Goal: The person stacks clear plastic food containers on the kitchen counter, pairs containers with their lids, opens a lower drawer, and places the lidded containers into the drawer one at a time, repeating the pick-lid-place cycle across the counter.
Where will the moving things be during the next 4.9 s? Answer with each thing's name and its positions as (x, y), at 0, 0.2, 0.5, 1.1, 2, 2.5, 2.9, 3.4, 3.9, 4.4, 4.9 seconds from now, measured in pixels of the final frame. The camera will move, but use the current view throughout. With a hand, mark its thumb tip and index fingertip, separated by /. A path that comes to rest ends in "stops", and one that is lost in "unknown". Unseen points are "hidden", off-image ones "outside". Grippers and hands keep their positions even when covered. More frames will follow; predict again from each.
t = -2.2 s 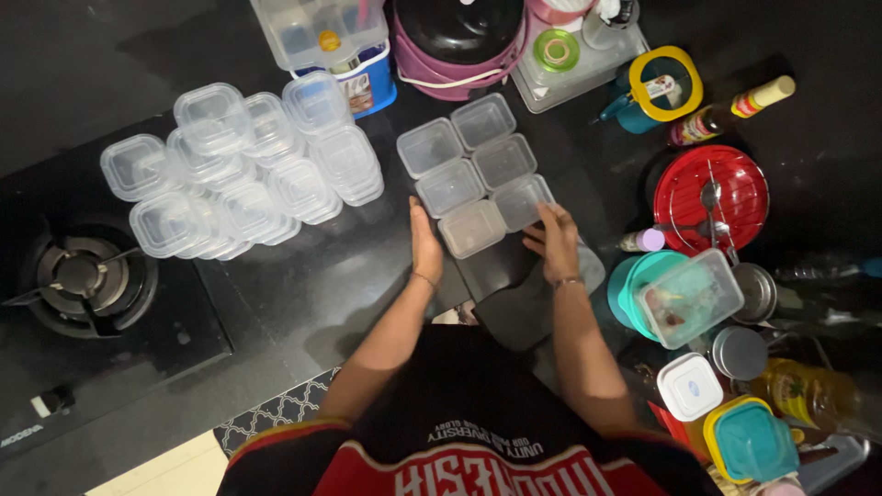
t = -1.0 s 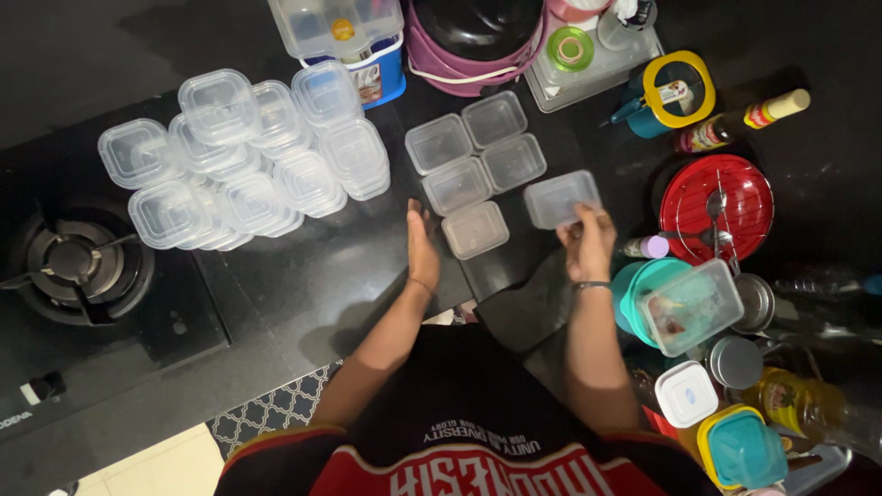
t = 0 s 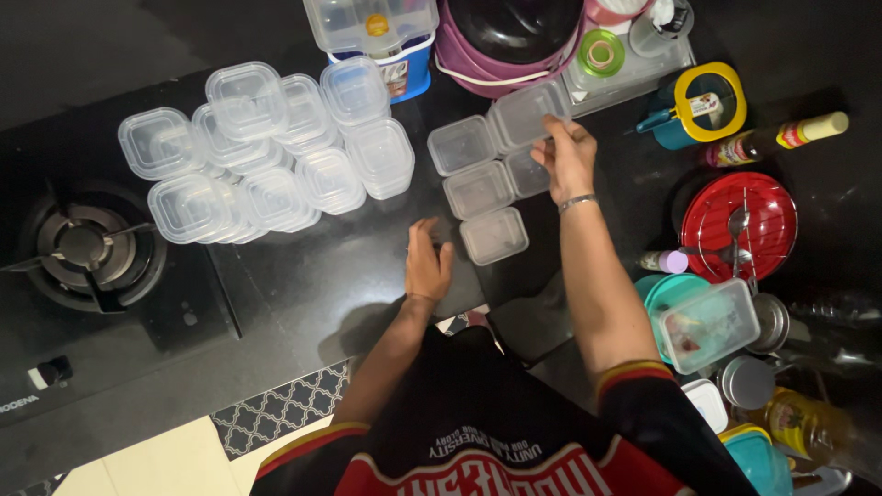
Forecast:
clear rectangular plastic container: (493, 236) (493, 236) (493, 236) (493, 236) (555, 269) (606, 178) (567, 160) (557, 162) (551, 155) stops
clear rectangular plastic container: (478, 190) (478, 190) (478, 190) (483, 188) (494, 226) (559, 229) (558, 222) (558, 220) (569, 211) stops
clear rectangular plastic container: (462, 146) (462, 146) (462, 146) (462, 146) (462, 146) (462, 146) (462, 146) (462, 146) (462, 146) (463, 144) (468, 236)
left hand: (449, 243)/(434, 217) (449, 243)/(436, 217) (449, 242)/(435, 217) (466, 196)/(431, 189) (468, 222)/(451, 216) (533, 223)/(511, 220) (538, 217)/(516, 216) (538, 214)/(513, 214) (477, 206)/(475, 203) (453, 149)/(437, 169) (450, 245)/(442, 252)
right hand: (549, 117)/(548, 120) (549, 115)/(552, 121) (540, 116)/(554, 120) (537, 228)/(544, 221) (583, 277)/(580, 269) (627, 190)/(623, 185) (588, 166)/(588, 171) (577, 165)/(582, 175) (585, 162)/(594, 164) (596, 231)/(608, 231) (541, 271)/(555, 251)

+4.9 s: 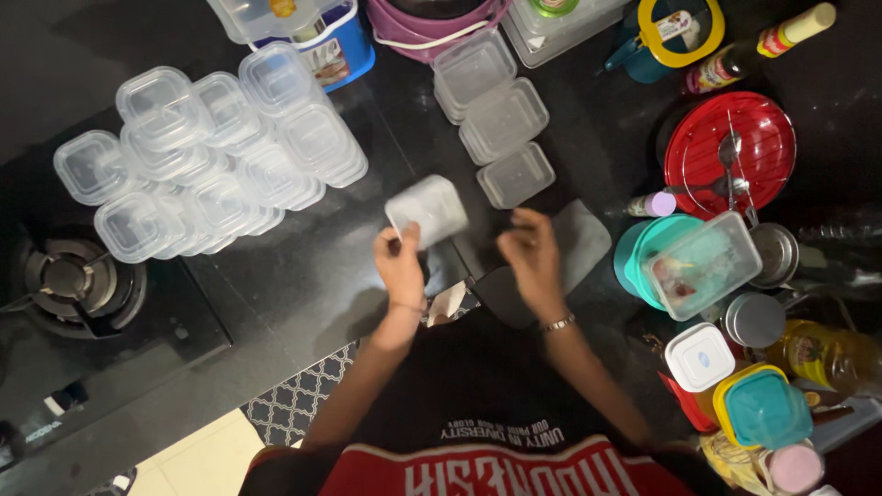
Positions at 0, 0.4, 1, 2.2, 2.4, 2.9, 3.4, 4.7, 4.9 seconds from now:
clear rectangular plastic container: (474, 68) (474, 68) (474, 68) (474, 68) (474, 68) (480, 61) (482, 54) (494, 44) (494, 44)
clear rectangular plastic container: (506, 118) (506, 118) (506, 118) (506, 118) (506, 118) (508, 114) (507, 109) (521, 95) (521, 95)
clear rectangular plastic container: (427, 212) (540, 180) (534, 157) (533, 157) (537, 157) (537, 157) (536, 151) (569, 137) (567, 135)
left hand: (411, 225)/(406, 233) (514, 207)/(501, 207) (491, 185)/(480, 176) (476, 155)/(459, 147) (456, 134)/(437, 117) (446, 102)/(432, 85) (444, 94)/(441, 74) (422, 192)/(425, 167) (427, 191)/(430, 167)
right hand: (506, 238)/(518, 215) (570, 188)/(578, 171) (567, 156)/(566, 145) (574, 141)/(572, 123) (619, 85)/(595, 75) (535, 28)/(495, 52) (524, 32)/(494, 60) (598, 165)/(592, 141) (592, 160)/(590, 154)

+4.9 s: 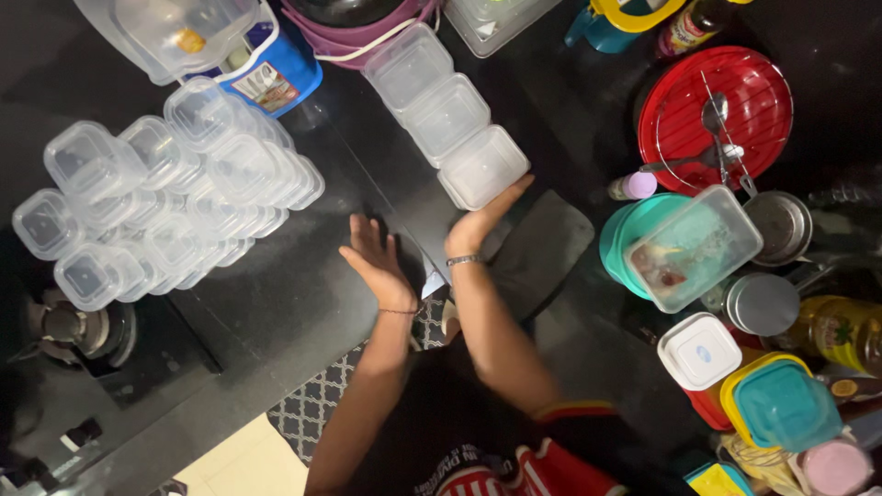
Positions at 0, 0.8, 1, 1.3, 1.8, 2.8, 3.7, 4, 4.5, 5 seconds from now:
clear rectangular plastic container: (485, 167) (462, 189) (462, 189) (462, 189) (462, 189) (462, 189) (462, 189) (486, 182) (484, 186) (490, 189)
grey cloth: (540, 251) (519, 280) (513, 311) (508, 398) (442, 399) (604, 487) (623, 424) stops
left hand: (342, 251)/(354, 217) (353, 274)/(381, 244) (336, 325)/(377, 291) (201, 400)/(271, 373) (177, 445)/(222, 412) (416, 426)/(430, 402) (408, 258)/(416, 234) (438, 238)/(432, 214) (452, 233)/(450, 205) (458, 226)/(450, 203)
right hand: (518, 188)/(527, 174) (474, 280)/(515, 261) (471, 315)/(510, 294) (472, 406)/(504, 390) (430, 430)/(442, 414) outside (513, 262)/(535, 229) (481, 229)/(513, 185) (479, 216)/(503, 183) (483, 218)/(507, 186)

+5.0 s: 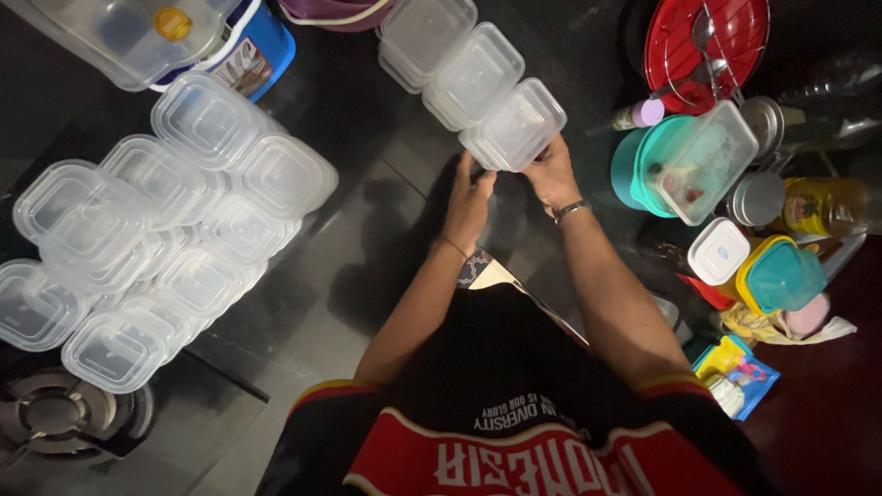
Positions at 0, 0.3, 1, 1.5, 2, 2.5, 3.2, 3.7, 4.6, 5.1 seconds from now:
grey cloth: (666, 316) (666, 316) (666, 316) (666, 316) (666, 316) (666, 316) (666, 316) (645, 336) (637, 361) (662, 435)
left hand: (491, 170)/(469, 149) (484, 170)/(465, 149) (445, 183)/(443, 169) (442, 185)/(441, 169) (440, 185)/(441, 169) (439, 186)/(440, 169) (480, 108)/(470, 65) (465, 79)/(437, 26) (613, 350)/(597, 330) (635, 456)/(634, 422)
right hand: (505, 158)/(522, 120) (515, 162)/(541, 119) (487, 167)/(570, 101) (488, 180)/(583, 103) (496, 169)/(568, 103) (491, 164)/(572, 90) (535, 237)/(599, 181) (610, 317)/(641, 312) (616, 385)/(628, 364) (643, 439)/(646, 424)

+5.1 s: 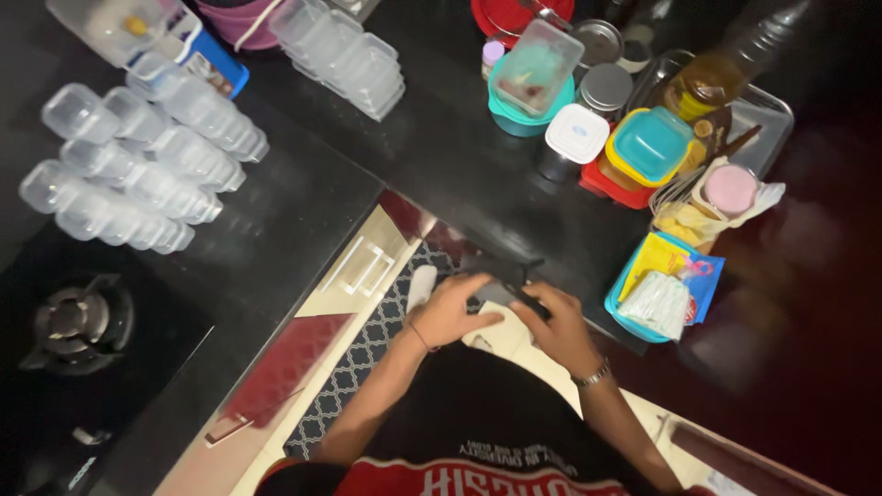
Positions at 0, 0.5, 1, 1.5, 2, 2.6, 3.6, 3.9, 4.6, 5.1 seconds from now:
grey cloth: (507, 280) (506, 297) (521, 229) (521, 229) (581, 266) (596, 248) (490, 354) stops
left hand: (497, 317)/(494, 283) (428, 262)/(411, 275) (422, 212)/(426, 194) (346, 257)/(354, 240) (381, 218)/(392, 202) (368, 244)/(378, 228) (204, 435)/(218, 396) outside (103, 465)/(118, 433) (174, 397)/(173, 363)
right hand: (515, 307)/(523, 296) (584, 297)/(592, 293) (551, 265)/(575, 243) (493, 214)/(484, 191) (554, 251)/(587, 231) (569, 239)/(590, 219) (378, 448)/(378, 433) (324, 460)/(324, 445) (307, 389)/(308, 376) (337, 339)/(342, 332)

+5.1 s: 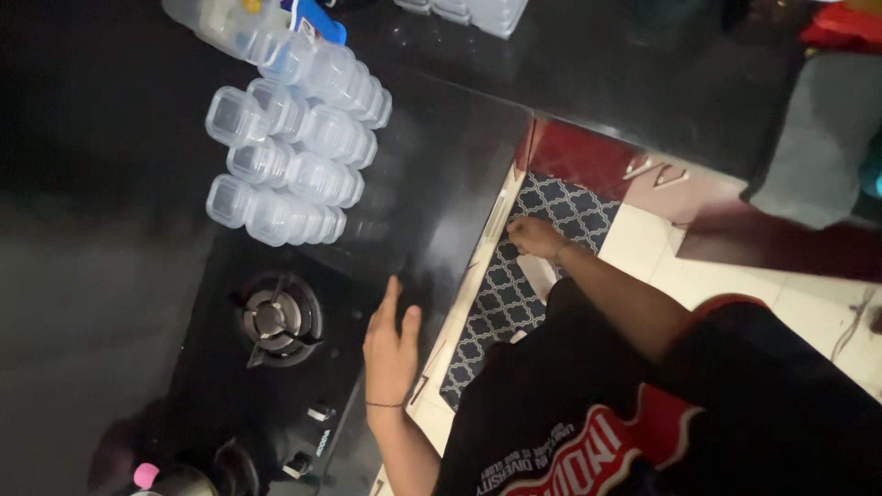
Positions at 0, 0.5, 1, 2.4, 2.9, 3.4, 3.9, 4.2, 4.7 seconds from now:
cream kitchen drawer: (498, 218) (518, 216) (518, 214) (602, 261) (652, 266) (688, 250) stops
white lidded food container: hidden hidden hidden (534, 259) (534, 259) (534, 259) (534, 259) (601, 271) (599, 268)
left hand: (413, 310)/(392, 280) (434, 324)/(413, 296) (442, 348)/(422, 307) (480, 431)/(456, 393) (605, 390)/(577, 354) (597, 335)/(580, 306) (559, 226)/(527, 224) (585, 242)/(556, 247) (559, 186)/(530, 189)
right hand: (506, 239)/(505, 233) (510, 245)/(502, 228) (518, 265)/(510, 242) (575, 350)/(561, 324) (627, 355)/(602, 329) (648, 347)/(634, 329) (659, 351)/(653, 332) (640, 346)/(636, 333) (638, 337)/(637, 325)

